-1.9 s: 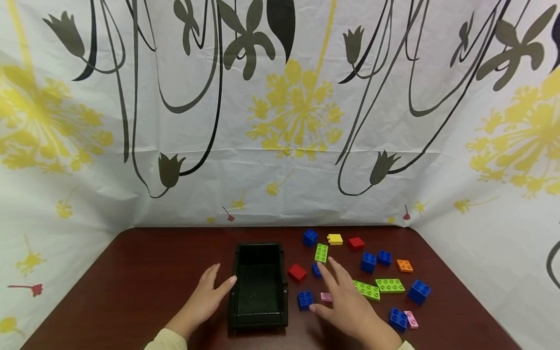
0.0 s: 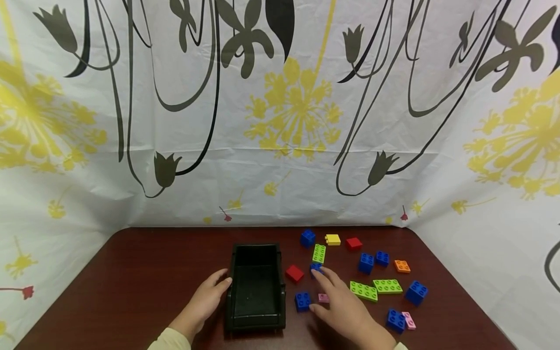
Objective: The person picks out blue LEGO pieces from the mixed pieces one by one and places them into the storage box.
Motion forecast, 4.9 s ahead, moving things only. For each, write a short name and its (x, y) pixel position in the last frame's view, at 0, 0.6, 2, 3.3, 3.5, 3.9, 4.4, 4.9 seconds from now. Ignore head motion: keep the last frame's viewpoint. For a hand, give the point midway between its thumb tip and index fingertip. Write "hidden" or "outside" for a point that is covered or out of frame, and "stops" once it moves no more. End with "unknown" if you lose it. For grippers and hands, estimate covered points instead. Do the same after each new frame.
small square blue LEGO brick: (303, 301) (303, 301) (301, 301) (301, 301) (301, 301) (302, 297) (304, 287) (301, 282)
right hand: (314, 290) (308, 293) (303, 302) (304, 303) (304, 304) (303, 301) (305, 290) (301, 285)

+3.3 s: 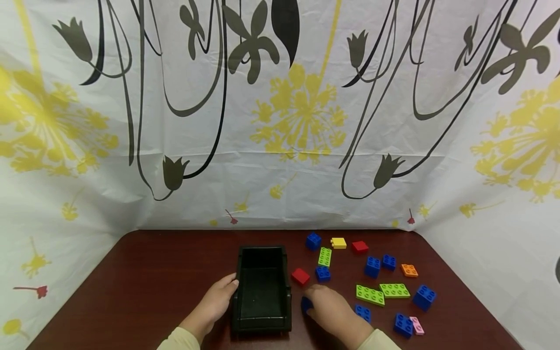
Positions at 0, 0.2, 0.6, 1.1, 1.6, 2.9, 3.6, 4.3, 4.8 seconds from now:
small square blue LEGO brick: (307, 304) (307, 304) (308, 300) (310, 290) (307, 285) (293, 281) (275, 288) (263, 296) (259, 300)
right hand: (310, 306) (310, 307) (309, 304) (311, 293) (307, 288) (295, 283) (278, 291) (264, 300) (259, 302)

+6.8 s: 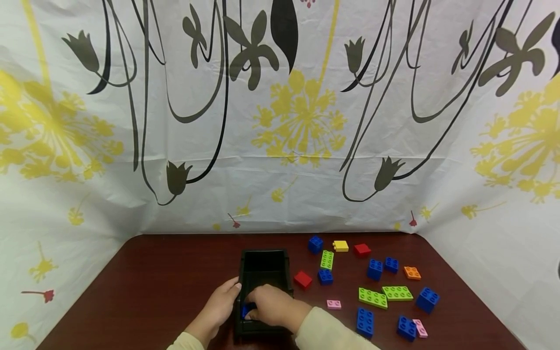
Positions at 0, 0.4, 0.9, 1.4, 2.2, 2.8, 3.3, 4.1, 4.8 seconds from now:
right hand: (250, 314) (250, 315) (250, 317) (250, 317) (250, 317) (252, 312) (250, 302) (256, 288) (274, 294)

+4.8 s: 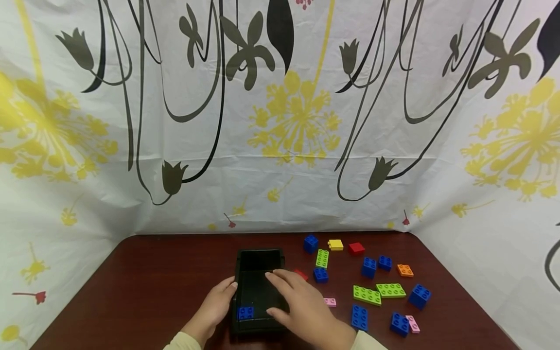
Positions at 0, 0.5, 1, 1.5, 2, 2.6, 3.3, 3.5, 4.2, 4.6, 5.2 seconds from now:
long rectangular blue LEGO brick: (360, 319) (360, 319) (360, 319) (360, 319) (360, 319) (359, 315) (359, 315) (359, 315) (355, 313) (343, 307) (327, 300)
right hand: (270, 292) (290, 294) (310, 298) (329, 306) (349, 315) (357, 321) (357, 321) (356, 321) (350, 317) (340, 311) (324, 304)

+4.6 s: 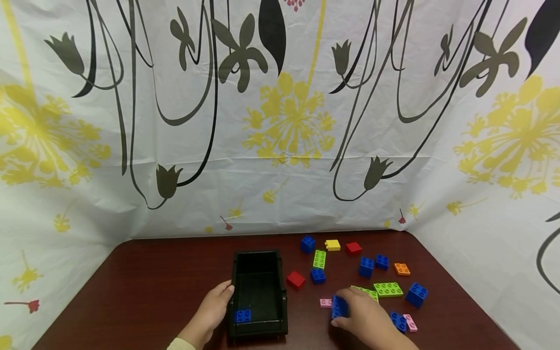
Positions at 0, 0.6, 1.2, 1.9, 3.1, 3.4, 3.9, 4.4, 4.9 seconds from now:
long rectangular blue LEGO brick: (339, 308) (323, 302) (314, 293) (298, 292) (260, 289) (256, 284) (249, 286) (247, 288) (245, 292)
right hand: (338, 312) (322, 305) (313, 295) (299, 292) (262, 288) (258, 285) (250, 287) (247, 290) (246, 293)

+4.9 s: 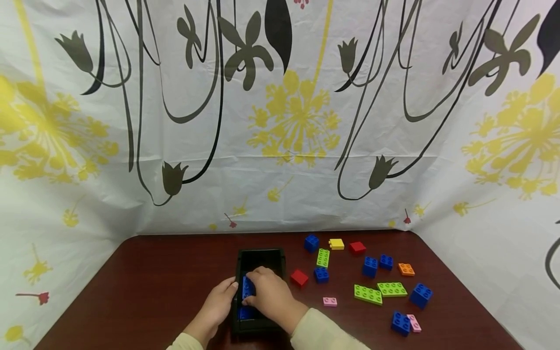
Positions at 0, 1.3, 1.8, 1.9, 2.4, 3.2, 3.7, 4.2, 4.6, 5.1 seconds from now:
right hand: (250, 290) (249, 295) (248, 296) (249, 296) (249, 296) (247, 288) (252, 279) (265, 274) (280, 270) (304, 264)

